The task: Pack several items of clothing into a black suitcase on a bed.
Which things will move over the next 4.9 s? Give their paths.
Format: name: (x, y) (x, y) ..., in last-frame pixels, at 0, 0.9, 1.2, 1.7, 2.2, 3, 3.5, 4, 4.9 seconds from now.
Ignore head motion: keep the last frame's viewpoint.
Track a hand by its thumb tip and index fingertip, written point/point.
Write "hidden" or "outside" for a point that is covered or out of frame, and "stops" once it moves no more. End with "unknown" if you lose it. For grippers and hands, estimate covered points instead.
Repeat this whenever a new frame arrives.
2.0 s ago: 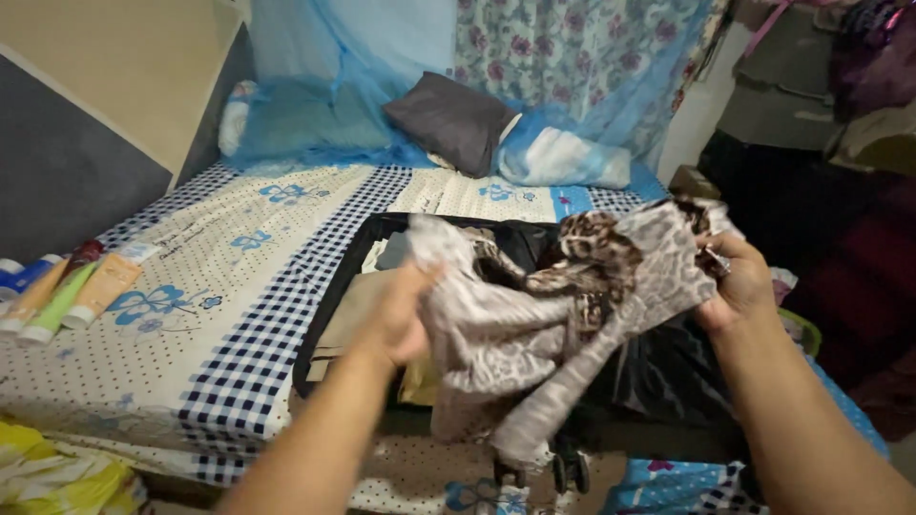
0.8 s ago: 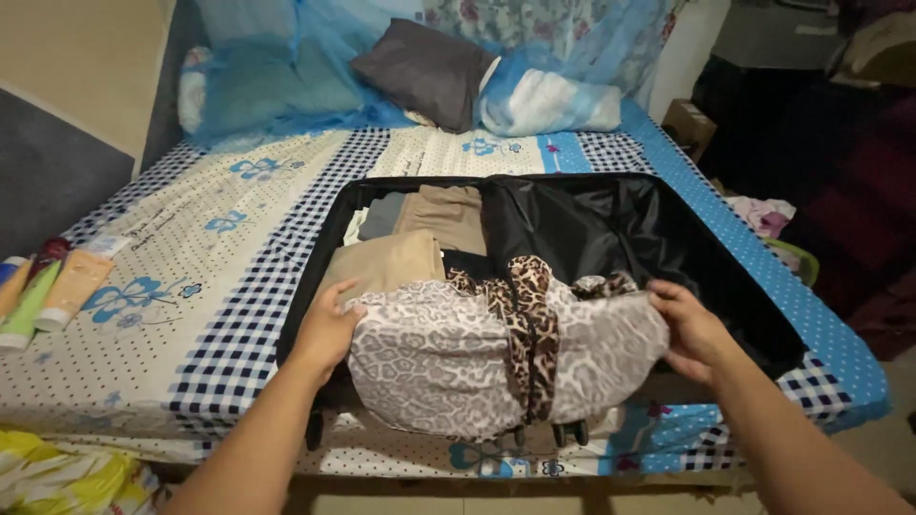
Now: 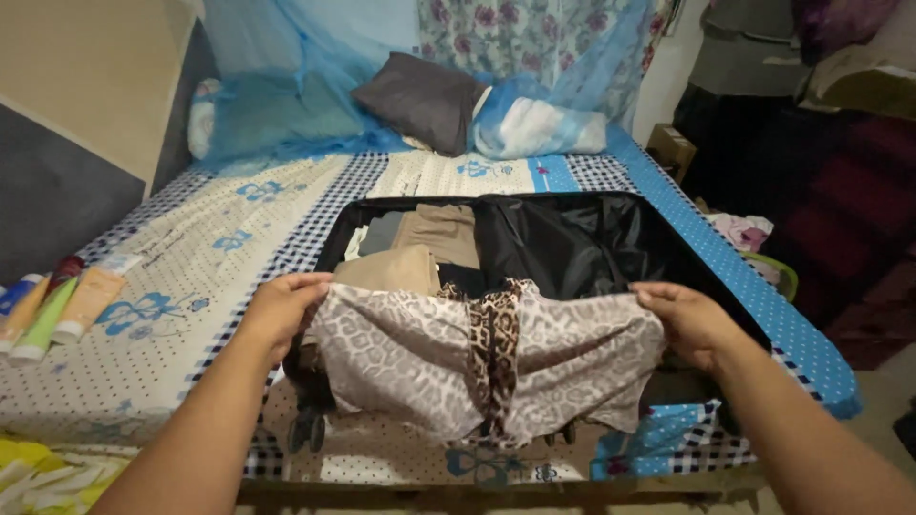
leopard-print garment: (492, 358) (505, 255) (496, 255) (500, 284) (499, 268) (488, 338) (490, 362) (483, 330) (521, 332)
left hand: (325, 288)/(333, 281) (265, 190)/(249, 171) (255, 153)/(249, 154) (271, 196)/(277, 184) (264, 206)/(243, 186) (346, 270)/(335, 271) (350, 317)/(341, 324) (417, 239)/(419, 240) (474, 303)/(484, 240)
right hand: (640, 294)/(628, 288) (731, 154)/(732, 155) (732, 137)/(732, 129) (712, 178)/(702, 166) (726, 183)/(742, 174) (617, 256)/(622, 261) (595, 298)/(604, 310) (552, 218)/(542, 226) (546, 224)/(535, 218)

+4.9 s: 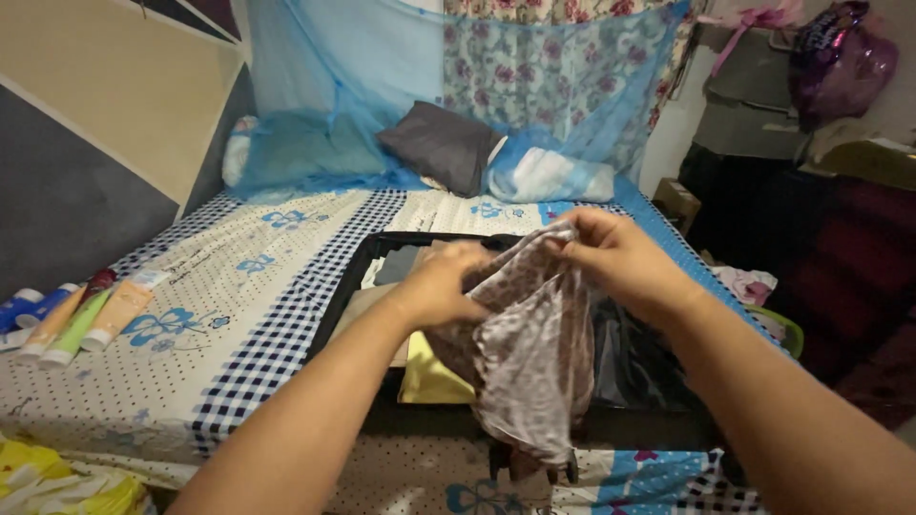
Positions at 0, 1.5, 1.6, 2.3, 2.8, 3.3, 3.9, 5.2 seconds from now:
leopard-print garment: (527, 340) (509, 325) (503, 328) (449, 323) (430, 341) (427, 345) (420, 359) (429, 370)
left hand: (486, 314)/(498, 258) (422, 286)/(408, 260) (415, 282)/(405, 253) (362, 259)/(362, 254) (363, 283)/(371, 277) (358, 323)/(355, 320) (403, 342)/(394, 315) (426, 409)/(403, 340)
right hand: (553, 246)/(544, 240) (620, 229)/(618, 228) (615, 229)/(614, 227) (529, 241)/(531, 244) (491, 279)/(491, 281) (508, 332)/(501, 322) (438, 351)/(447, 318) (435, 406)/(448, 346)

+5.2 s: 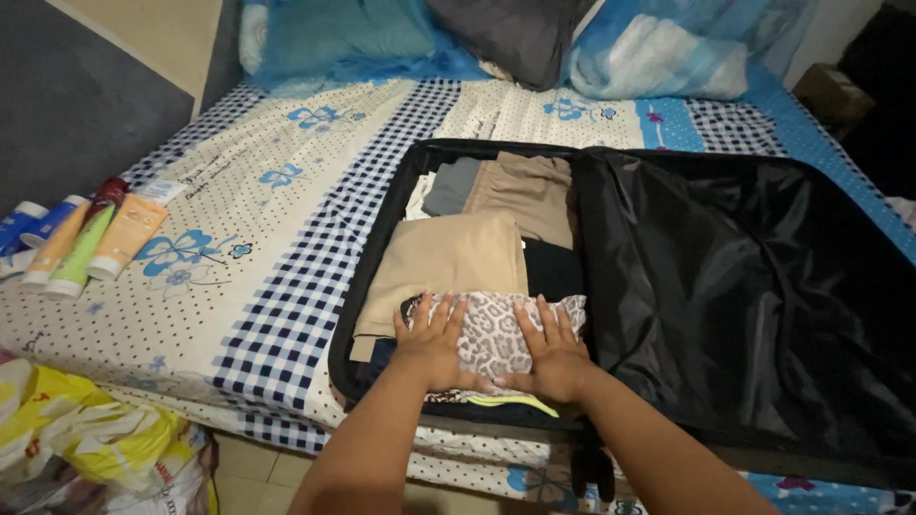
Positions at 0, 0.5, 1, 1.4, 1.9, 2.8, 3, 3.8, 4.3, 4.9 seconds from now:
leopard-print garment: (492, 339) (490, 337) (486, 332) (490, 336) (494, 346) (494, 354) (493, 360) (493, 355) (492, 356) (489, 334)
left hand: (489, 395)/(460, 297) (487, 390)/(457, 298) (482, 388)/(452, 296) (472, 346)/(451, 291) (435, 328)/(425, 295) (415, 387)/(427, 364) (439, 379)/(419, 361) (457, 402)/(455, 306) (453, 381)/(448, 303) (432, 373)/(375, 319)
right hand: (500, 386)/(518, 306) (499, 384)/(517, 304) (494, 375)/(512, 301) (522, 337)/(523, 296) (556, 334)/(562, 305) (581, 411)/(568, 391) (572, 402)/(566, 393) (568, 411)/(540, 325) (563, 411)/(536, 326) (560, 401)/(572, 321)

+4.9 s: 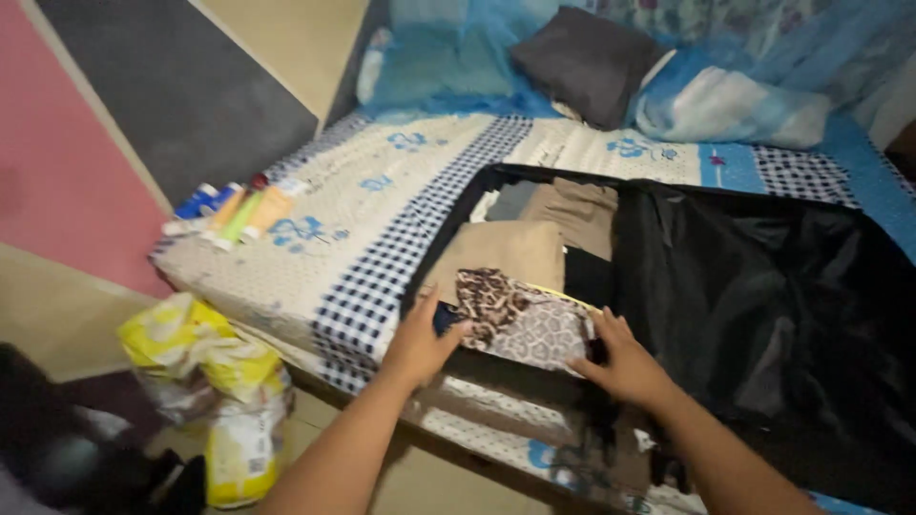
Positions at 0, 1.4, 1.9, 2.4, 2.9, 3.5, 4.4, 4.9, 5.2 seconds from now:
pastel tie-dye shirt: hidden outside outside outside outside outside (204, 333) (369, 428) (449, 430)
left hand: (469, 326)/(433, 285) outside outside outside outside outside outside (348, 271)/(374, 246) (460, 262)/(470, 213)
right hand: (570, 371)/(588, 310) (297, 252)/(275, 220) outside outside outside outside (356, 217)/(328, 219) (332, 355)/(380, 307) (526, 304)/(518, 280)

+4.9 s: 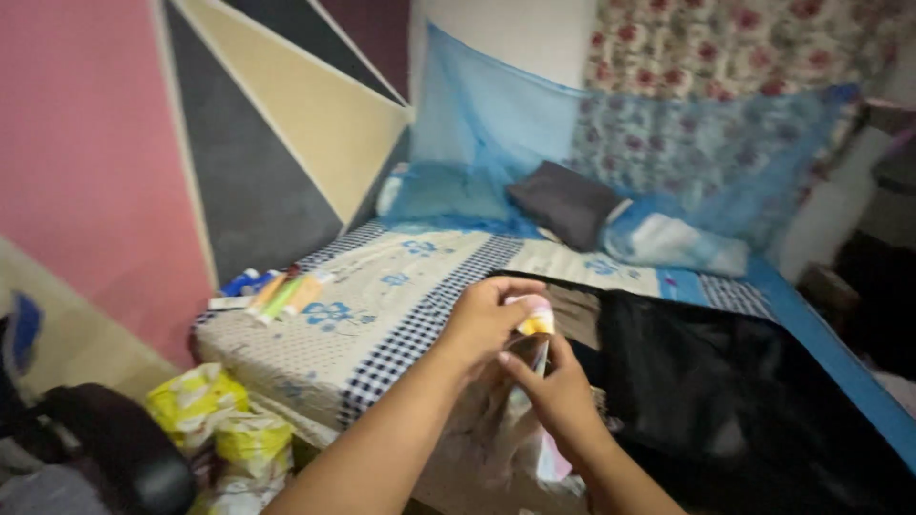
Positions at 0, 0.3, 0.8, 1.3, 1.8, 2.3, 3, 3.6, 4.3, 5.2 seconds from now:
pastel tie-dye shirt: (508, 422) (560, 430) (597, 391) (594, 417) (622, 407) (641, 414) (617, 417) (607, 436) (625, 442) (674, 365)
left hand: (535, 301)/(542, 291) (598, 301)/(598, 276) (537, 227)/(540, 223) (497, 285)/(482, 249) (427, 260)/(439, 249) (431, 289)/(447, 283) (491, 295)/(497, 292) (505, 390)/(484, 387) (503, 407)/(492, 410) (497, 255)/(497, 243)
right hand: (507, 357)/(526, 333) (625, 332)/(614, 321) (700, 346)/(699, 330) (776, 351)/(762, 328) (905, 313)/(884, 308) outside/(915, 330) (780, 341)/(765, 345) (736, 451)/(762, 455) (799, 464)/(802, 479) outside

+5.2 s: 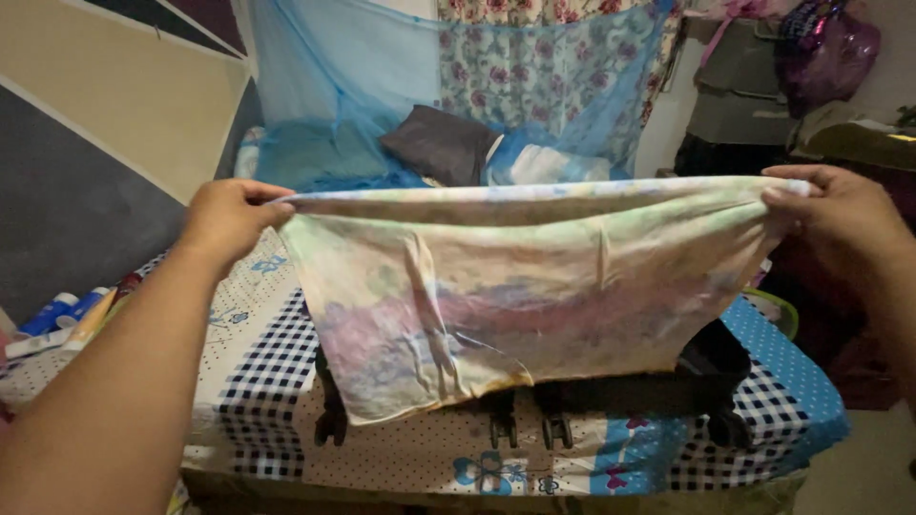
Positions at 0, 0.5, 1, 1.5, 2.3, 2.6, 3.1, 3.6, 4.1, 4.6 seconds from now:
pastel tie-dye shirt: (515, 293) (521, 279) (519, 287) (527, 292) (516, 334) (506, 341) (523, 341) (540, 337) (509, 303) (515, 331)
left hand: (291, 211)/(292, 198) (293, 181)/(293, 169) (262, 191)/(263, 185) (260, 198)/(270, 202) (493, 213)/(495, 215) (507, 222)/(515, 228) (509, 275)/(497, 273) (490, 415)/(481, 376) (439, 271)/(429, 285) (399, 306)/(395, 297)
right hand: (768, 189)/(768, 173) (770, 188)/(763, 171) (801, 194)/(808, 190) (804, 202)/(782, 211) (553, 201)/(548, 207) (523, 225)/(514, 229) (538, 223)/(529, 224) (588, 192)/(574, 195) (606, 209)/(593, 213) (609, 222)/(598, 225)

